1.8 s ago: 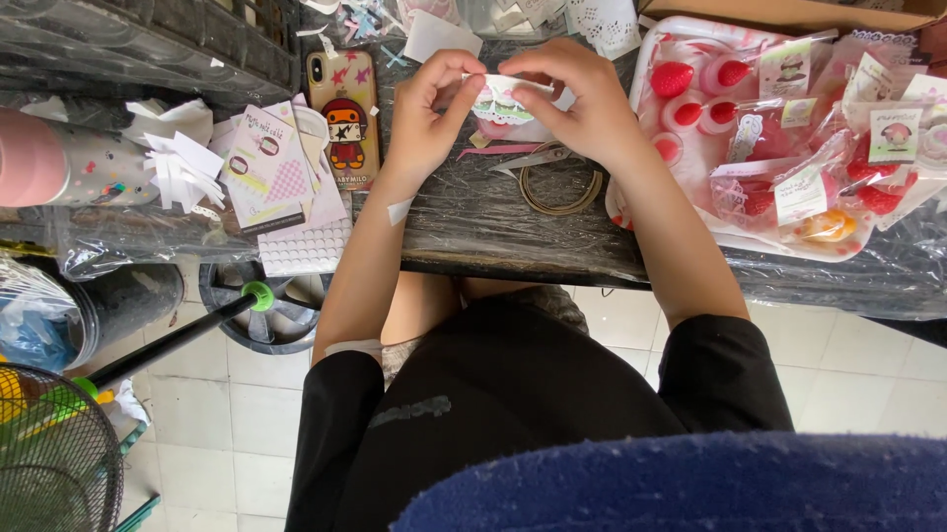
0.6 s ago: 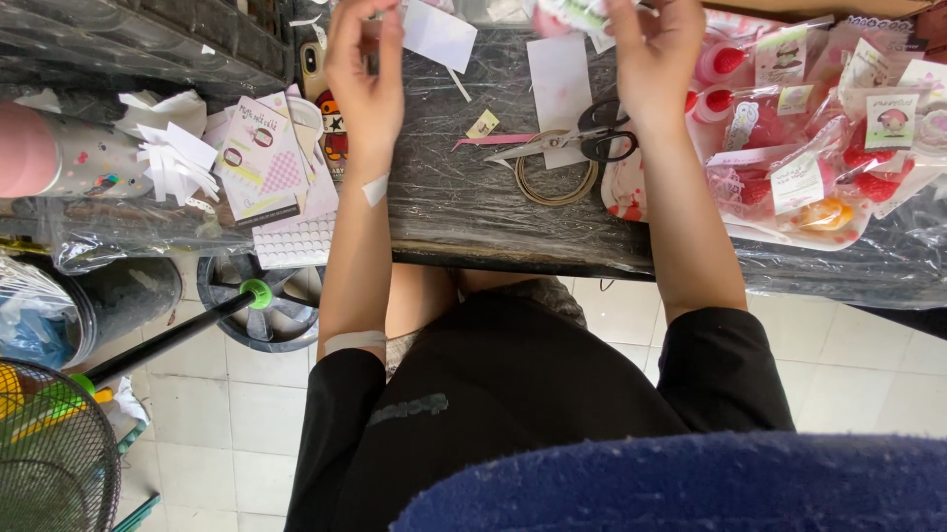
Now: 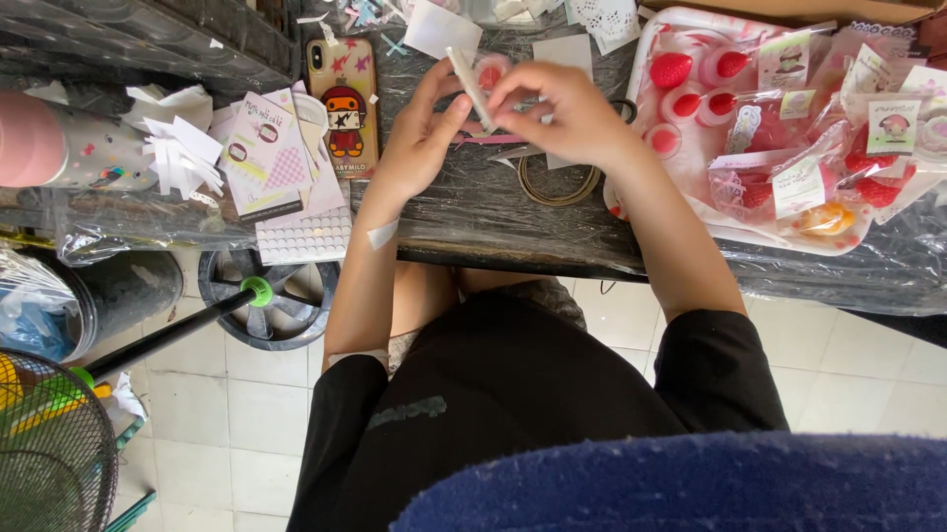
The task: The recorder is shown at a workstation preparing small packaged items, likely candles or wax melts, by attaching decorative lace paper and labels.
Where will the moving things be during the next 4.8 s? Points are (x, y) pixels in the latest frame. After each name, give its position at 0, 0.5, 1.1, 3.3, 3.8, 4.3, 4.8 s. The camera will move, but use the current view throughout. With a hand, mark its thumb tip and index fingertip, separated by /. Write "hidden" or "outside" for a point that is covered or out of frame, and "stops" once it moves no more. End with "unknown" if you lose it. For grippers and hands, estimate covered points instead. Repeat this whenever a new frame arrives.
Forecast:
clear bag with strawberry candle and white doily header: (478, 86) (423, 95) (438, 126) hidden (453, 142) stops
left hand: (464, 104)/(452, 63) (403, 101)/(405, 61) (419, 99)/(417, 83) unknown
right hand: (507, 105)/(503, 88) (604, 34)/outside (614, 12)/(619, 2) outside unknown

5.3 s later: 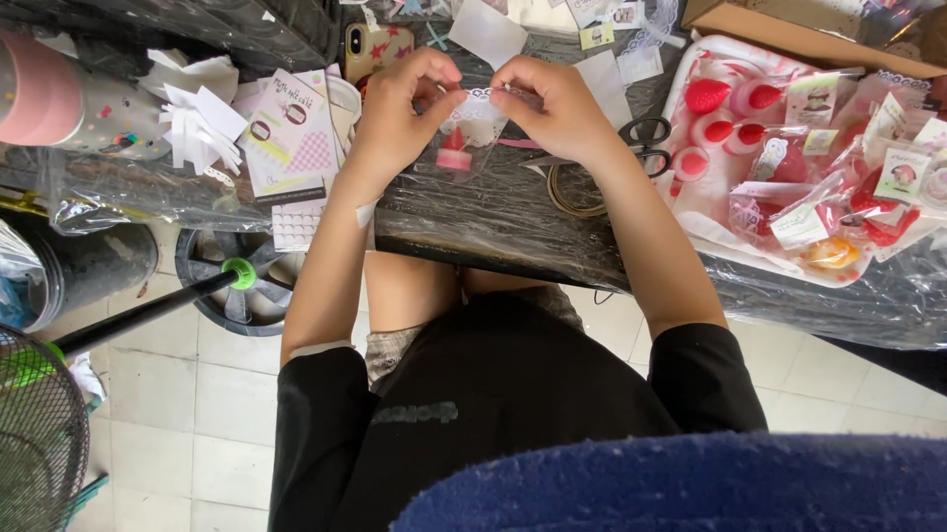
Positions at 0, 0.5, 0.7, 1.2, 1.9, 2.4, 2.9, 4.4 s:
clear bag with strawberry candle and white doily header: (465, 140) (476, 140) (468, 159) (475, 128) (477, 117) (475, 126) (477, 127) (460, 113)
white lace ribbon strip: (479, 103) (487, 91) (482, 97) (497, 93) (508, 125) (496, 114) (491, 110) (474, 87)
left hand: (461, 96)/(450, 78) (448, 106)/(441, 92) (465, 115)/(458, 90) (449, 95)/(441, 74) (456, 93)/(460, 77) (462, 98)/(467, 88) (463, 101)/(470, 93) (427, 90)/(430, 93)
right hand: (494, 101)/(498, 94) (506, 91)/(506, 96) (500, 95)/(501, 100) (504, 95)/(507, 88) (497, 103)/(502, 98) (496, 100)/(499, 95) (493, 97)/(500, 93) (510, 86)/(516, 65)

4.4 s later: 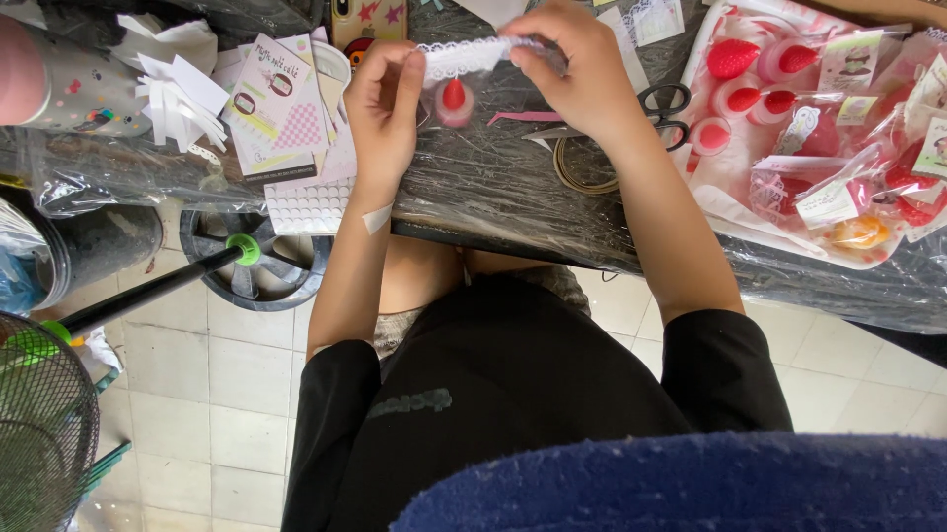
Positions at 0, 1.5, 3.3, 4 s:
clear bag with strawberry candle and white doily header: (456, 86) (501, 97) (476, 86) (463, 88)
white lace ribbon strip: (471, 56) (521, 65) outside hidden
left hand: (420, 60)/(423, 63) (494, 109)/(481, 58) (476, 104)/(446, 43) (446, 81)/(453, 60)
right hand: (510, 55)/(517, 30) (534, 41)/(505, 34) (590, 3)/outside outside

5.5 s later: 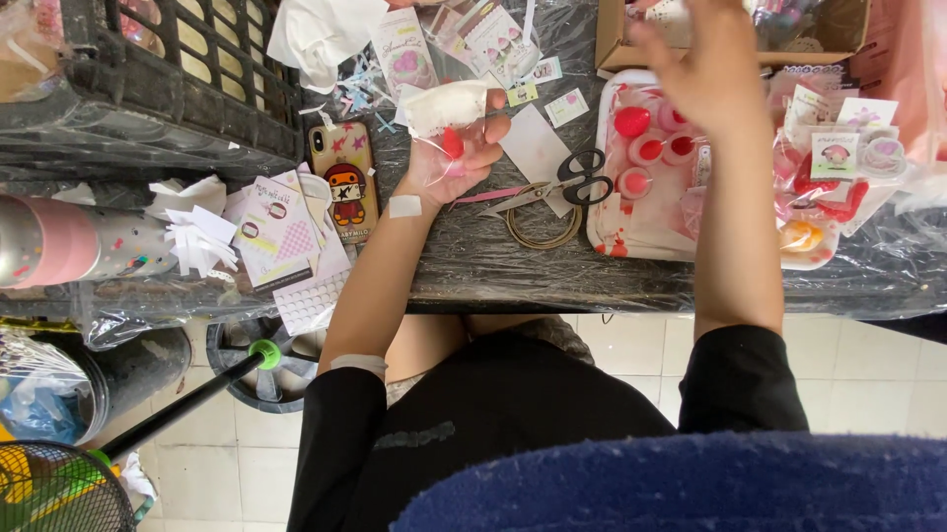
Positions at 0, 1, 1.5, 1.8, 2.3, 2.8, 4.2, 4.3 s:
clear bag with strawberry candle and white doily header: (445, 133) (434, 69) (429, 81) (491, 99) (497, 113) stops
left hand: (450, 96)/(499, 98) (421, 59)/(431, 50) (400, 57)/(400, 43) (471, 81)/(477, 77) (480, 93)/(483, 100) (472, 89)/(468, 71) (457, 84)/(469, 71) (460, 85)/(472, 73)
right hand: (648, 35)/outside (532, 118)/(538, 93) (518, 139)/(516, 122) (542, 91)/(544, 51) (527, 105)/(537, 101) (528, 103)/(533, 96) (527, 98)/(533, 82) (523, 100)/(525, 81)

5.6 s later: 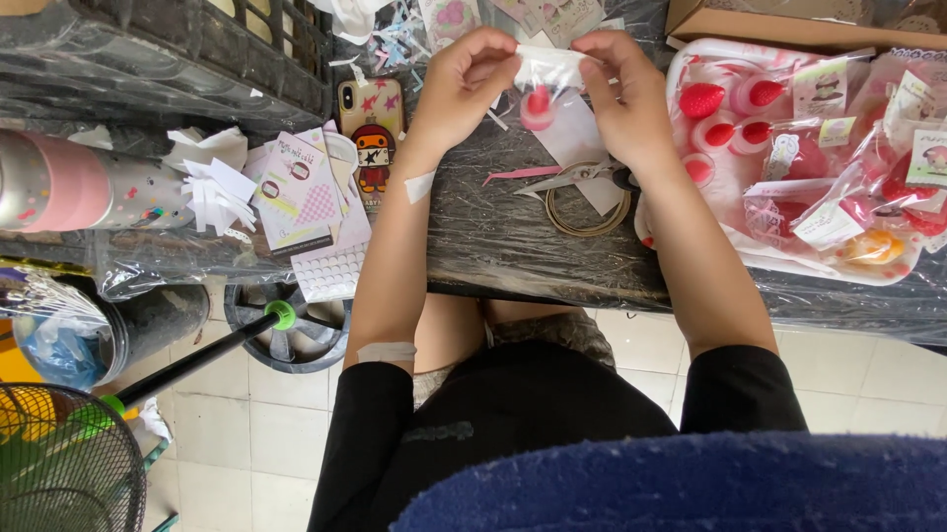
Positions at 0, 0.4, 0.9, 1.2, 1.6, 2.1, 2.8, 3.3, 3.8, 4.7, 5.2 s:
clear bag with strawberry candle and white doily header: (545, 86) (552, 88) (556, 106) (557, 109) (561, 104) (556, 99) (542, 83) (559, 72) (555, 97) (560, 84) (572, 59)
left hand: (517, 69)/(518, 52) (533, 74)/(533, 66) (547, 92)/(551, 82) (551, 92)/(558, 81) (556, 90)/(555, 80) (536, 75)/(537, 69) (514, 58)/(513, 25) (542, 74)/(528, 13) (546, 71)/(546, 51) (525, 53)/(521, 20) (559, 92)/(567, 60)
right hand: (585, 66)/(583, 46) (571, 81)/(583, 72) (569, 86)/(574, 77) (576, 94)/(578, 83) (574, 81)/(583, 73) (587, 68)/(594, 53) (611, 61)/(609, 40) (580, 76)/(587, 51) (574, 84)/(574, 64) (598, 52)/(603, 42) (629, 37)/(630, 27)

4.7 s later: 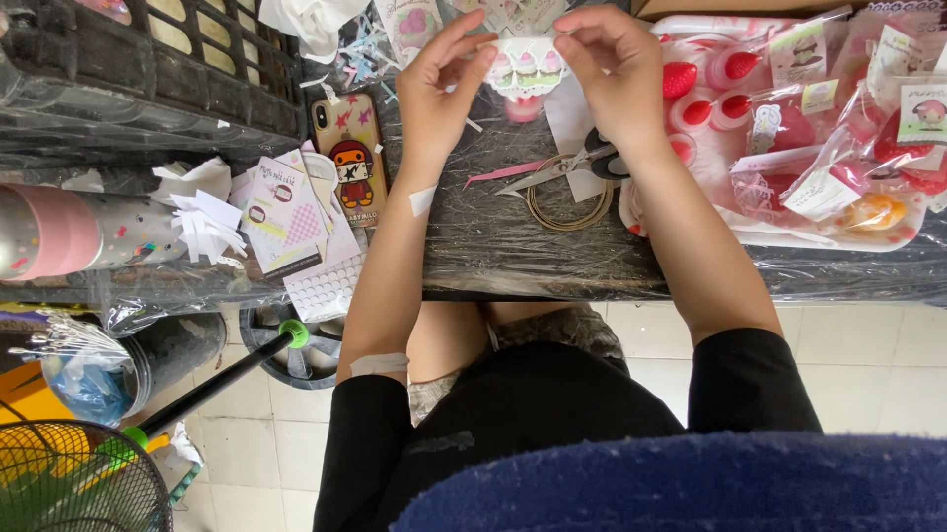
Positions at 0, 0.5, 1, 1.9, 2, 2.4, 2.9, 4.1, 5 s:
clear bag with strawberry candle and white doily header: (525, 77) (533, 51) (535, 59) (505, 52) (505, 52) (515, 52) (528, 57) (516, 86) (508, 84)
left hand: (487, 51)/(478, 17) (525, 85)/(530, 52) (525, 83)/(520, 45) (484, 78)/(491, 62) (481, 77)/(489, 61) (489, 78)/(494, 61) (524, 117)/(505, 58) (479, 58)/(483, 48) (465, 54)/(458, 31)
right hand: (559, 41)/(563, 29) (585, 22)/(587, 11) (577, 28)/(586, 13) (559, 50)/(563, 30) (548, 60)/(559, 34) (553, 53)/(569, 30) (555, 47)/(565, 25) (553, 52)/(560, 29) (562, 53)/(562, 32)

